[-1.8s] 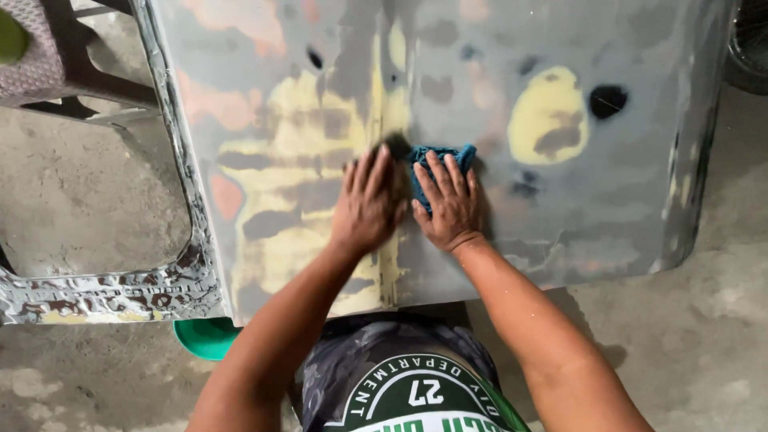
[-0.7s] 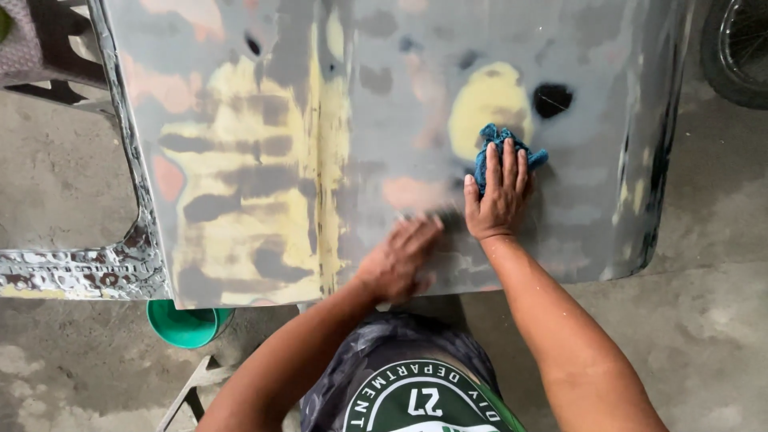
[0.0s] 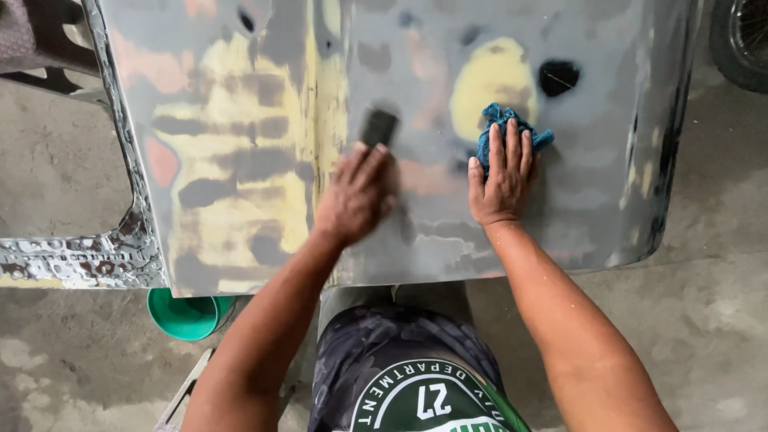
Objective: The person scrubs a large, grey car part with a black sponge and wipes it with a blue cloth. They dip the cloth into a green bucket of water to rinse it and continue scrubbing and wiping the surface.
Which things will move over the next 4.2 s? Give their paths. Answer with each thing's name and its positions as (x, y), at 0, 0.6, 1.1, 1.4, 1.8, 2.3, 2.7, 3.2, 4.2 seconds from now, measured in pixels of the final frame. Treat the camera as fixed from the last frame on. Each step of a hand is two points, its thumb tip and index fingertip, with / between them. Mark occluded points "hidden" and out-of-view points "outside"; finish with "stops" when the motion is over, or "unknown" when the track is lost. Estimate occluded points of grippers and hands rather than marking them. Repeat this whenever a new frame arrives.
black sanding sponge: (377, 132) (411, 221) (347, 151) (401, 253) (374, 214) (420, 246) (381, 192) (386, 227) (459, 149)
blue cloth: (508, 134) (485, 184) (484, 183) (484, 186) (486, 184) (486, 183) (485, 184) (484, 184) (576, 148)
left hand: (393, 202)/(383, 165) (412, 249)/(400, 203) (383, 198)/(361, 155) (412, 301)/(410, 255) (399, 268)/(386, 221) (428, 294)/(417, 243) (401, 240)/(374, 192) (404, 274)/(382, 228) (477, 195)/(449, 154)
right hand: (474, 160)/(495, 126) (450, 207)/(471, 175) (454, 214)/(469, 180) (452, 214)/(468, 179) (454, 214)/(470, 179) (455, 213)/(471, 178) (456, 213)/(470, 179) (455, 214)/(470, 179) (538, 185)/(545, 151)

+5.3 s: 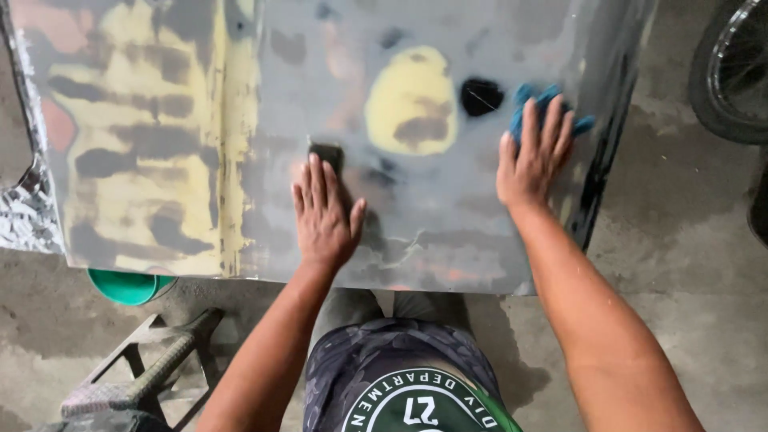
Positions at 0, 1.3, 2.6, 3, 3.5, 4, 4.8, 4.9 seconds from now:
black sanding sponge: (325, 161) (269, 122) (403, 136) (364, 69) (437, 91) (401, 137) (281, 22) (371, 139)
blue cloth: (545, 115) (410, 144) (493, 88) stops
left hand: (360, 200)/(322, 163) (306, 161)/(265, 119) (391, 203)/(397, 154) (381, 134)/(360, 78) (417, 145)/(428, 91) (383, 201)/(394, 158) (325, 70)/(283, 24) (366, 196)/(360, 142)
right hand: (497, 141)/(518, 105) (402, 182)/(395, 149) (447, 109)/(487, 74) stops

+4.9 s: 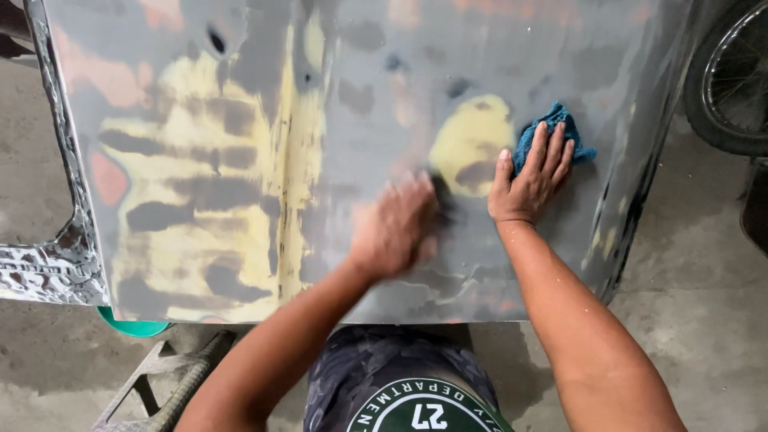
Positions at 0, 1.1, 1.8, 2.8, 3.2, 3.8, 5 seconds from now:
black sanding sponge: (433, 186) (454, 210) (360, 222) (309, 247) (309, 247) (377, 230) (473, 278)
blue cloth: (550, 137) (551, 136) (540, 115) (409, 99) (358, 229) (455, 258) (559, 227)
left hand: (429, 242)/(422, 189) (441, 266)/(450, 218) (373, 270)/(358, 228) (335, 286)/(309, 250) (335, 290)/(310, 253) (401, 278)/(377, 236) (471, 324)/(465, 270)
right hand: (504, 154)/(544, 124) (505, 152)/(545, 122) (497, 138)/(527, 103) (378, 147)/(376, 103) (362, 268)/(343, 250) (450, 292)/(437, 271) (524, 241)/(548, 215)

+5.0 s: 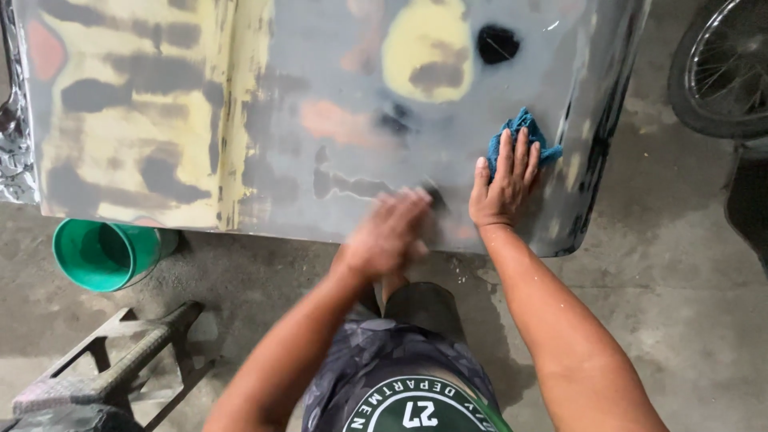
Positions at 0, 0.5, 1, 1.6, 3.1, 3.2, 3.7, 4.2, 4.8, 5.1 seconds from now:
black sanding sponge: (430, 199) (437, 203) (431, 203) (335, 146) (457, 37) (478, 138) (306, 46) (264, 68) (263, 70) (271, 74)
blue cloth: (520, 143) (520, 145) (522, 142) (522, 143) (524, 144) (524, 142) (526, 76) (327, 91) outside outside
left hand: (425, 247)/(423, 192) (419, 250)/(432, 203) (415, 247)/(422, 199) (358, 191)/(334, 148) (456, 100)/(452, 34) (442, 195)/(473, 148) (333, 105)/(303, 55) (302, 114)/(265, 74) (301, 113)/(265, 73) (305, 122)/(273, 82)
right hand: (484, 160)/(509, 131) (482, 162)/(507, 132) (481, 161)/(507, 131) (482, 162)/(507, 132) (482, 164)/(507, 136) (483, 163)/(509, 134) (482, 101)/(513, 65) (334, 142)/(312, 117) (263, 49)/(242, 10) outside

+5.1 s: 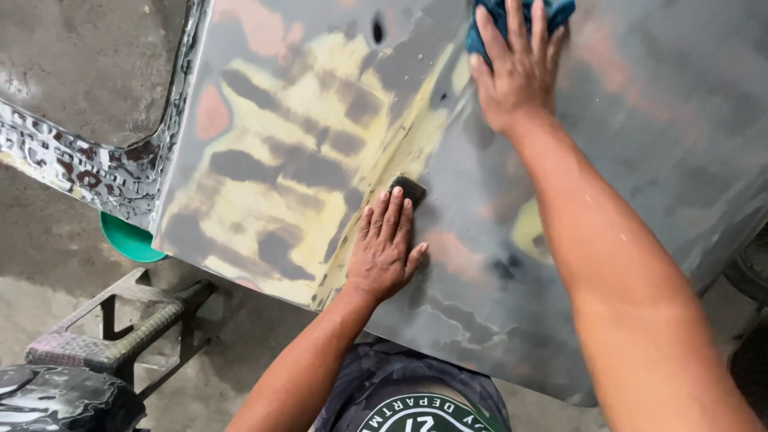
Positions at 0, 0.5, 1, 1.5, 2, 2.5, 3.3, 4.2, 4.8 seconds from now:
black sanding sponge: (406, 192) (418, 181) (504, 252) (470, 273) (456, 281) (456, 292) (486, 338) (526, 283) (554, 315)
blue cloth: (520, 22) (638, 140) (626, 294) (608, 305) (608, 308) (605, 358) (566, 344) (490, 305) (499, 314)
left hand: (422, 246)/(405, 200) (430, 237)/(415, 188) (480, 296)/(495, 248) (451, 320)/(458, 268) (459, 334)/(453, 286) (478, 333)/(458, 296) (482, 385)/(481, 338) (477, 301)/(472, 264) (483, 356)/(507, 316)
right hand: (474, 59)/(481, 11) (566, 167)/(584, 133) (582, 297)/(610, 280) (567, 311)/(598, 294) (566, 310)/(596, 293) (572, 369)/(590, 349) (530, 352)/(559, 335) (534, 335)/(547, 311) (509, 334)/(537, 308)

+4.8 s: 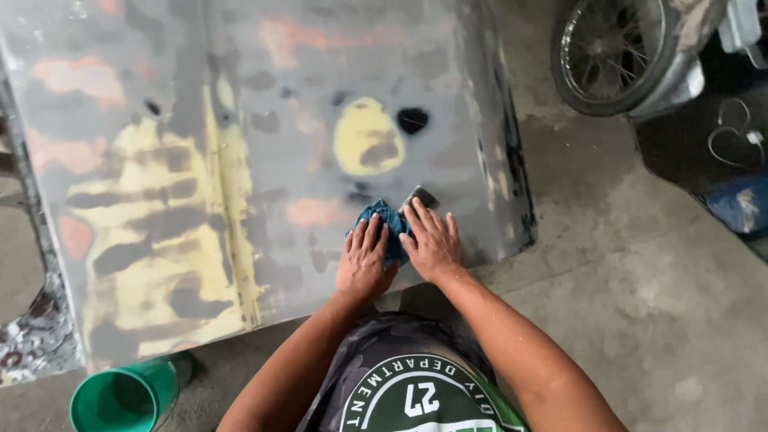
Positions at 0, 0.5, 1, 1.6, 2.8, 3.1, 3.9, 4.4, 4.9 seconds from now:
black sanding sponge: (419, 202) (476, 193) (492, 185) (509, 74) outside outside (411, 7) (415, 3) outside
blue cloth: (380, 228) (422, 201) (458, 201) (455, 45) (437, 44) (442, 106) (375, 73) (378, 75) (343, 23)
left hand: (396, 266)/(385, 225) (450, 223)/(433, 192) (490, 209)/(461, 192) (486, 55)/(462, 27) (465, 38)/(435, 36) (459, 88)/(433, 106) (397, 53)/(368, 73) (396, 55)/(369, 75) (361, 1)/(334, 22)
right hand: (403, 238)/(406, 206) (477, 224)/(473, 204) (514, 207)/(496, 200) (508, 92)/(505, 75) outside outside outside outside outside

